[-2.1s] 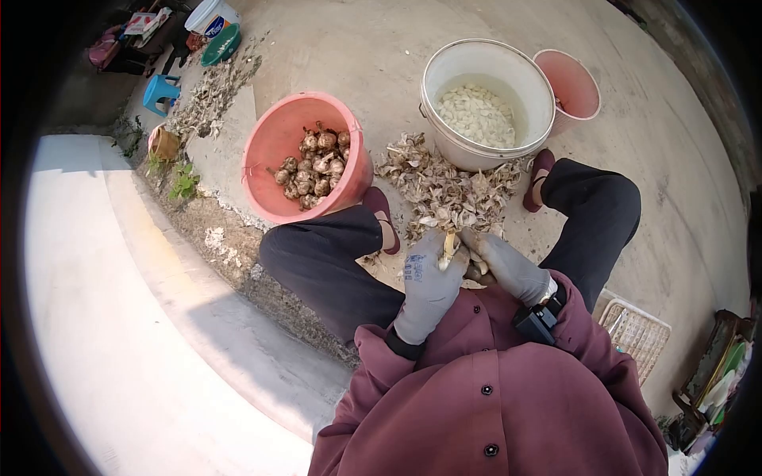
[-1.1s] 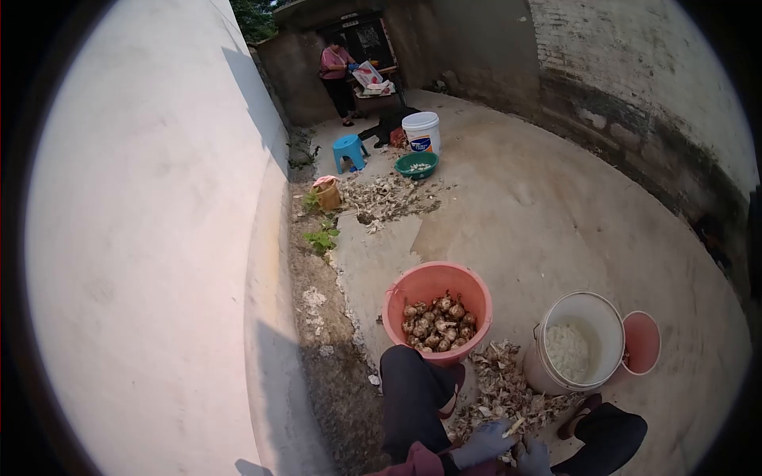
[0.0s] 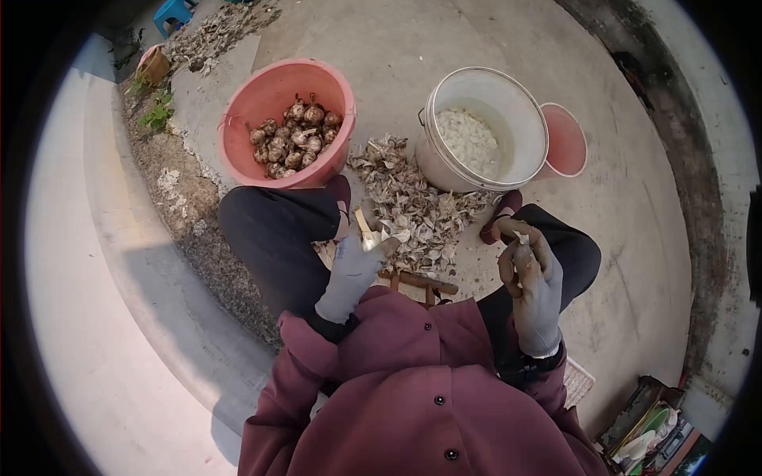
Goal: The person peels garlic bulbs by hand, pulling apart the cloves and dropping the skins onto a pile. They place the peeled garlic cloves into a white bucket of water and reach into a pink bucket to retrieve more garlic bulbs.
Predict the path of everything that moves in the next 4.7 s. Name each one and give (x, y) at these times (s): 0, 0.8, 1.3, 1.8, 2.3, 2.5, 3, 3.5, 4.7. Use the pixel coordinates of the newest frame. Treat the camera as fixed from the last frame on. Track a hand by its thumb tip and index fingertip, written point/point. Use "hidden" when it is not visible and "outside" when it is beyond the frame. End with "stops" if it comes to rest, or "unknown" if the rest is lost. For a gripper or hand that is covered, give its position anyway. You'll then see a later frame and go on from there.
garlic bulb: (370, 237) (419, 256) (426, 256) (436, 256) (452, 275) (454, 277) (448, 277) (456, 278) (440, 264)
left hand: (391, 242)/(383, 227) (428, 263)/(420, 234) (432, 233)/(422, 215) (445, 259)/(438, 223) (433, 288)/(450, 241) (440, 291)/(453, 250) (437, 290)/(449, 253) (436, 293)/(456, 246) (438, 274)/(442, 243)
right hand: (528, 246)/(505, 225) (432, 245)/(436, 238) (459, 221)/(443, 230) (495, 246)/(468, 245) (454, 287)/(460, 257) (456, 284)/(459, 261) (456, 283)/(453, 268) (457, 287)/(458, 263) (461, 260)/(448, 251)

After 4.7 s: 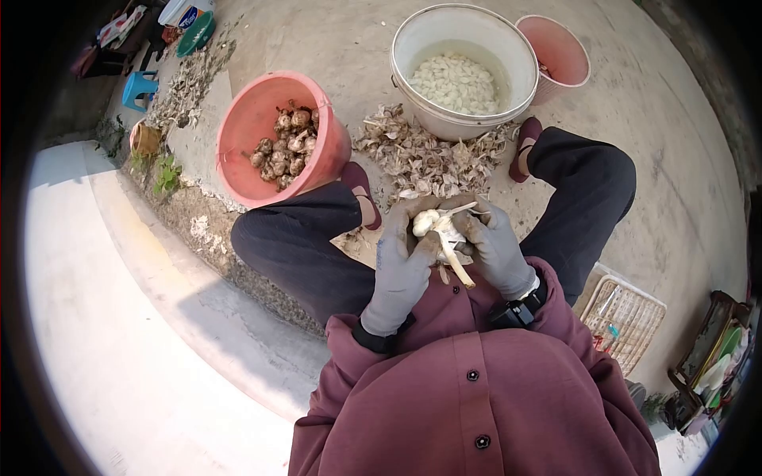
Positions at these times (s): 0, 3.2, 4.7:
garlic bulb: (437, 226) hidden (420, 236)

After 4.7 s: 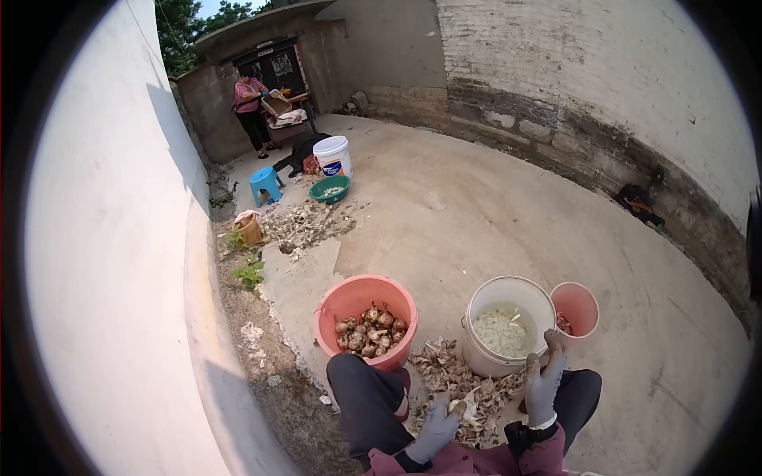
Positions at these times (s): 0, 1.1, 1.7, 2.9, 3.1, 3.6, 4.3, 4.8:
garlic bulb: (460, 408) (494, 392) (492, 398) (473, 413) (462, 413) (461, 408) (461, 415) (459, 415)
left hand: (462, 404)/(460, 397) (491, 403)/(482, 391) (479, 402)/(476, 394) (463, 399)/(467, 405) (463, 399)/(465, 404) (469, 403)/(471, 399) stops
right hand: (529, 359)/(546, 337) (493, 398)/(491, 390) (486, 401)/(482, 392) (484, 402)/(482, 395) (490, 407)/(503, 386) (472, 415)/(473, 409) (473, 424)/(475, 419) (477, 417)/(472, 424)

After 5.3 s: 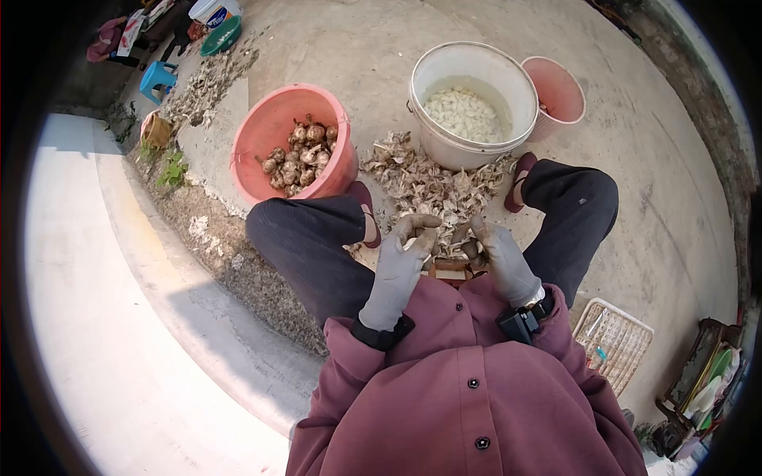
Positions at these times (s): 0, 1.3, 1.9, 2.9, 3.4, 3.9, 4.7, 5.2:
garlic bulb: (412, 243) (447, 237) (461, 244) (455, 261) (453, 255) (452, 275) (445, 256) (443, 259)
left hand: (429, 228)/(435, 222) (437, 252)/(438, 220) (449, 254)/(446, 250) (452, 256)/(452, 244) (440, 254)/(440, 236) (442, 258)/(447, 244) (427, 247)/(432, 230) (429, 245)/(432, 231)
right hand: (482, 214)/(459, 243) (449, 243)/(450, 214) (459, 242)/(450, 246) (465, 233)/(438, 231) (455, 259)/(443, 250) (454, 258)/(439, 263) (448, 257)/(433, 269) (453, 262)/(439, 268)

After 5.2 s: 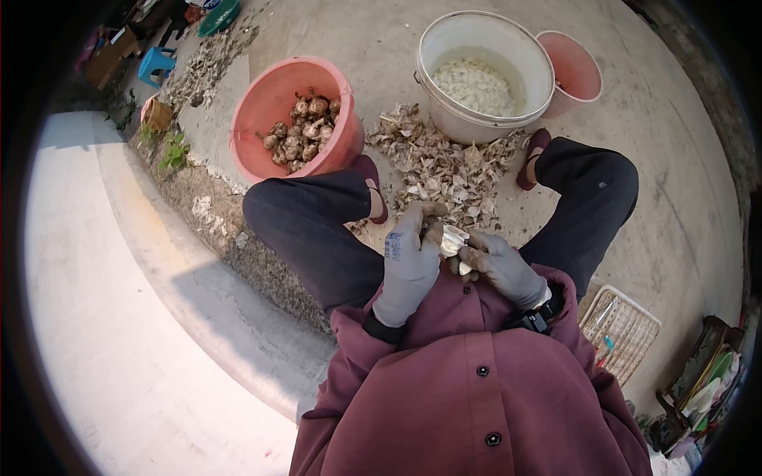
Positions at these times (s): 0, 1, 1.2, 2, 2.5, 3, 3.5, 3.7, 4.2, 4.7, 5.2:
garlic bulb: hidden hidden hidden hidden hidden hidden (373, 146) (412, 175) (449, 200) (467, 209) (479, 192)
left hand: (437, 226)/(441, 210) (437, 229)/(443, 214) (421, 224)/(425, 208) (351, 155)/(351, 149) (337, 125)/(338, 113) (314, 110)/(305, 101) (387, 153)/(381, 129) (424, 176)/(420, 154) (451, 207)/(448, 177) (465, 206)/(465, 192) (464, 210)/(467, 204)
right hand: (463, 245)/(448, 250) (445, 244)/(441, 257) (442, 242)/(441, 259) (508, 116)/(506, 97) (456, 192)/(455, 182) (440, 164)/(437, 150) (400, 141)/(390, 124) (438, 172)/(434, 152) (477, 198)/(468, 184) (486, 205)/(484, 197) (511, 180)/(501, 179)

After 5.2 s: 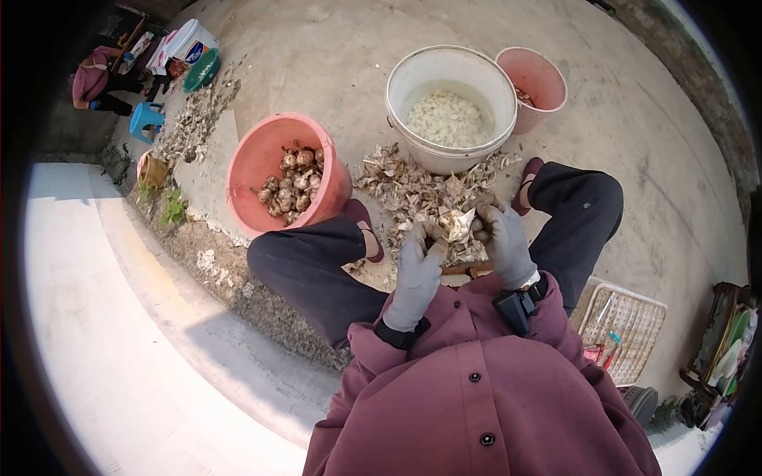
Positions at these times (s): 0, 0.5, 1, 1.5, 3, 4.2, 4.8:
garlic bulb: (454, 225) (449, 228) (447, 231) (447, 235) (445, 250) (441, 246) (432, 244)
left hand: (441, 243)/(443, 238) (429, 240)/(430, 235) (446, 231)/(444, 221) (450, 239)/(440, 222) (446, 270)/(444, 227) (447, 258)/(441, 225) (444, 265)/(435, 228)
right hand: (481, 208)/(473, 208) (492, 209)/(495, 192) (455, 246)/(450, 223) (465, 234)/(466, 223) (476, 225)/(476, 221) (462, 240)/(463, 229) (486, 233)/(479, 223)

